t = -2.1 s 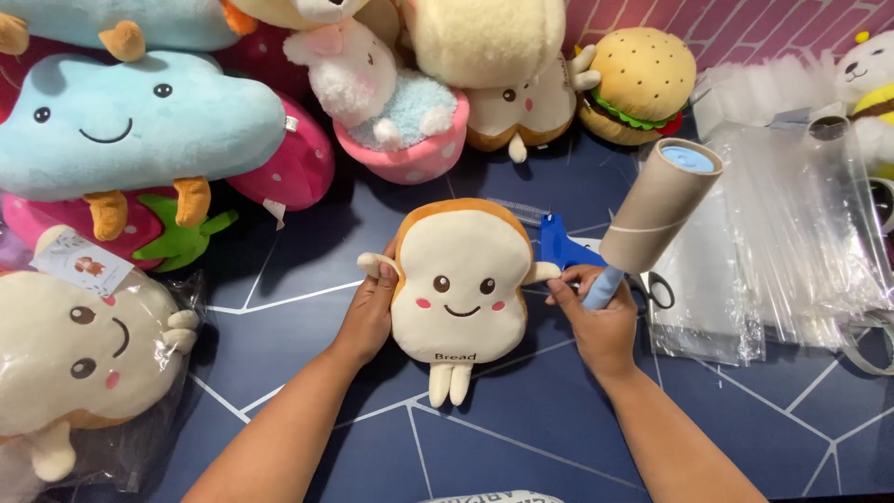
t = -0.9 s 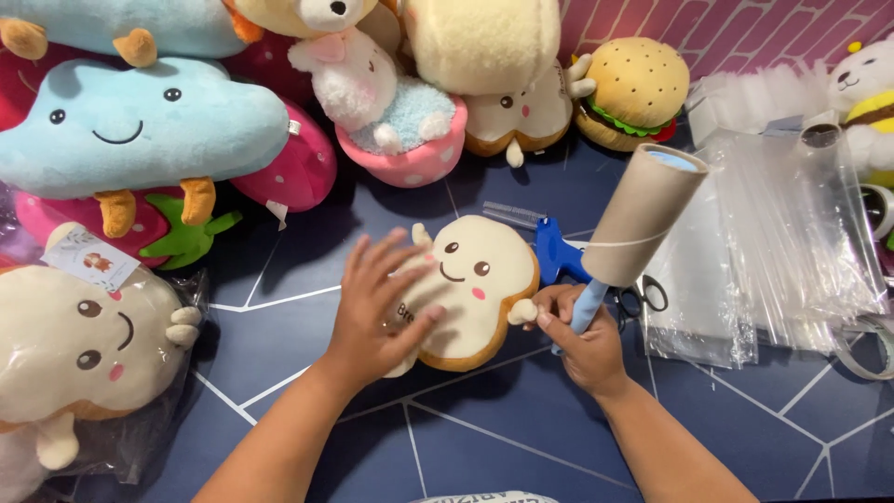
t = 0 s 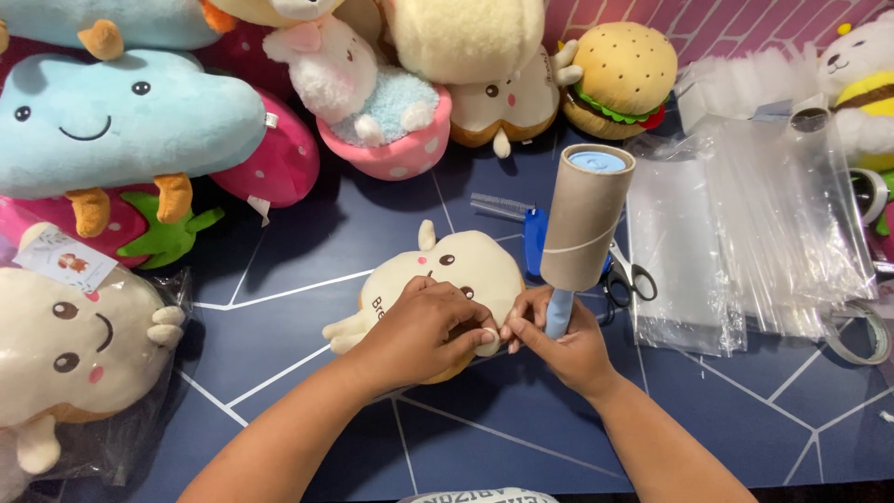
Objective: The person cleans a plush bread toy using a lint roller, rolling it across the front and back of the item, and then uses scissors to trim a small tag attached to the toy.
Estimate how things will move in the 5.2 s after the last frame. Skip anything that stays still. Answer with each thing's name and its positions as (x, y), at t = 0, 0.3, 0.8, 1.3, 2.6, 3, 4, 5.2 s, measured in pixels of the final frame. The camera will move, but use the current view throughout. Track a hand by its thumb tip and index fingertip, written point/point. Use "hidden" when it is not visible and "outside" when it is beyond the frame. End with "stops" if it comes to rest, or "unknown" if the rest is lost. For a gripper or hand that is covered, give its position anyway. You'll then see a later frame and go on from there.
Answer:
small bread slice plush toy: (441, 300) (440, 296) (440, 295) (441, 295) (439, 287) stops
lint roller with light blue handle: (580, 243) (562, 256) (564, 259) (569, 261) (572, 278) (564, 278) (601, 243) (550, 226)
left hand: (490, 337)/(486, 329) (493, 326)/(489, 322) (492, 338)/(494, 328) (489, 343)/(491, 329) (492, 329)/(492, 320) (493, 330)/(491, 324) (495, 320)/(494, 312) (485, 300)/(480, 298)
right hand: (512, 317)/(535, 324) (504, 338)/(535, 332) (508, 327)/(530, 336) (511, 327)/(533, 337) (508, 324)/(533, 331) (503, 327)/(525, 333) (534, 288)/(553, 305) (622, 290)/(635, 277)

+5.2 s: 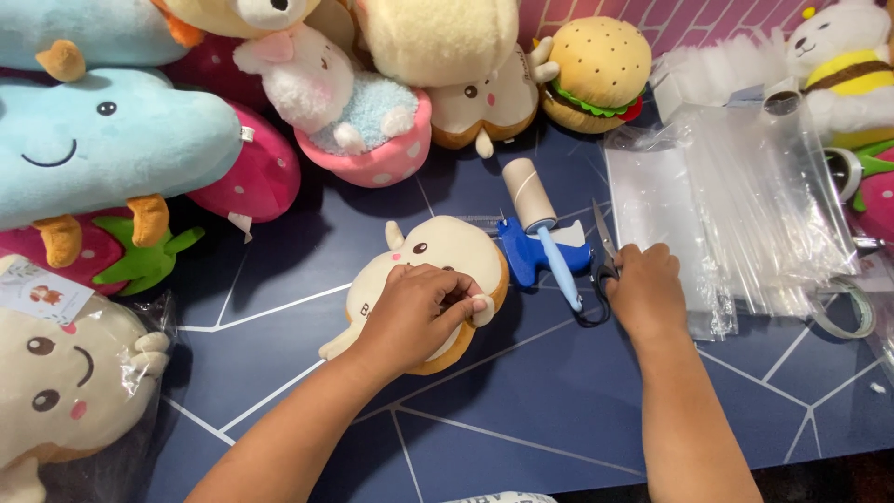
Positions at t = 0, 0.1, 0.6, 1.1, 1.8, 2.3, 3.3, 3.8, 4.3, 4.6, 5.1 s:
black-handled scissors: (609, 253) (608, 252) (586, 222) (562, 284) (550, 289) (555, 287) (551, 290) (551, 287) stops
right hand: (613, 282)/(625, 267) (619, 286)/(626, 268) (599, 256)/(614, 209) (582, 294)/(577, 265) (581, 297)/(571, 273) (583, 288)/(572, 268) (580, 299)/(567, 274) (579, 293)/(571, 267) (581, 285)/(574, 265) (581, 281)/(574, 263) (583, 273)/(578, 259)

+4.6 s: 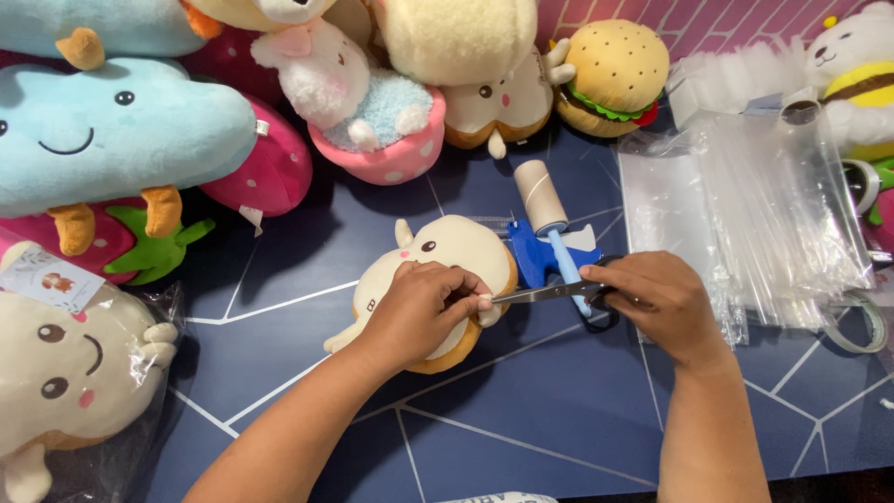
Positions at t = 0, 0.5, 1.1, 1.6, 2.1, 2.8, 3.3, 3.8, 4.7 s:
right hand: (592, 286)/(586, 267) (594, 278)/(590, 263) (614, 286)/(598, 278) (622, 296)/(600, 282) (624, 285)/(603, 279) (615, 298)/(601, 284) (619, 300)/(598, 286) (622, 300)/(601, 285) (602, 311)/(589, 289)

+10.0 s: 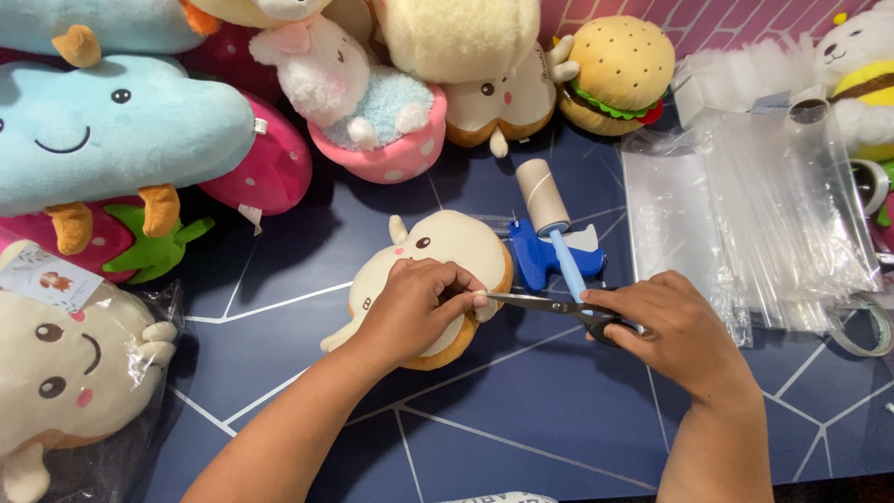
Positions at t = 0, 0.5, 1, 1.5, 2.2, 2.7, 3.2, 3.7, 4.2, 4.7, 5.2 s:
black-handled scissors: (564, 307) (569, 310) (565, 306) (563, 306) (563, 307) (569, 306) (563, 306) (563, 307) (642, 239) (645, 259) (630, 255)
left hand: (483, 297)/(479, 304) (482, 295)/(478, 304) (483, 297)/(479, 302) (482, 295)/(478, 302) (484, 296)/(479, 303) (483, 295)/(476, 304) (482, 295)/(479, 304) (483, 297)/(479, 303) (482, 299)/(474, 304) (482, 315)/(485, 291) (410, 258)/(396, 229)
right hand: (605, 326)/(585, 296) (610, 327)/(590, 298) (603, 324)/(586, 295) (600, 328)/(584, 296) (601, 326)/(583, 296) (608, 325)/(589, 294) (600, 329)/(583, 295) (599, 327)/(582, 298) (649, 274)/(664, 240) (651, 285)/(658, 274) (647, 277)/(637, 272)

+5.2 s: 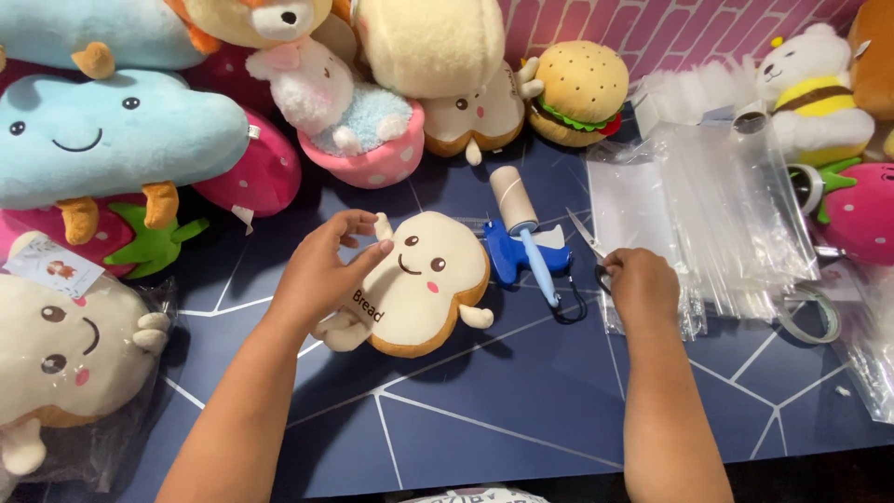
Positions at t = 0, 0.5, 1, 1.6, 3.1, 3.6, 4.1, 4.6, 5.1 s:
small bread slice plush toy: (416, 282) (405, 299) (403, 277) (397, 272) (393, 268) (402, 274) (418, 281) (415, 279) (402, 267)
lint roller with light blue handle: (522, 226) (521, 224) (528, 205) (418, 322) (431, 290) (453, 271) (477, 247) (476, 247) (451, 268)
left hand: (388, 249)/(376, 224) (420, 315)/(383, 280) (393, 306)/(356, 269) (364, 278)/(355, 246) (343, 271)/(326, 227) (358, 289)/(334, 239) (381, 303)/(348, 246) (381, 300)/(349, 244) (356, 278)/(332, 235)
right hand: (614, 275)/(606, 270) (525, 275)/(541, 238) (542, 247)/(549, 228) (471, 335)/(466, 314) (468, 319)/(486, 316) (479, 309)/(496, 307) (495, 294)/(518, 302) (493, 298)/(514, 303) (479, 305)/(503, 306)

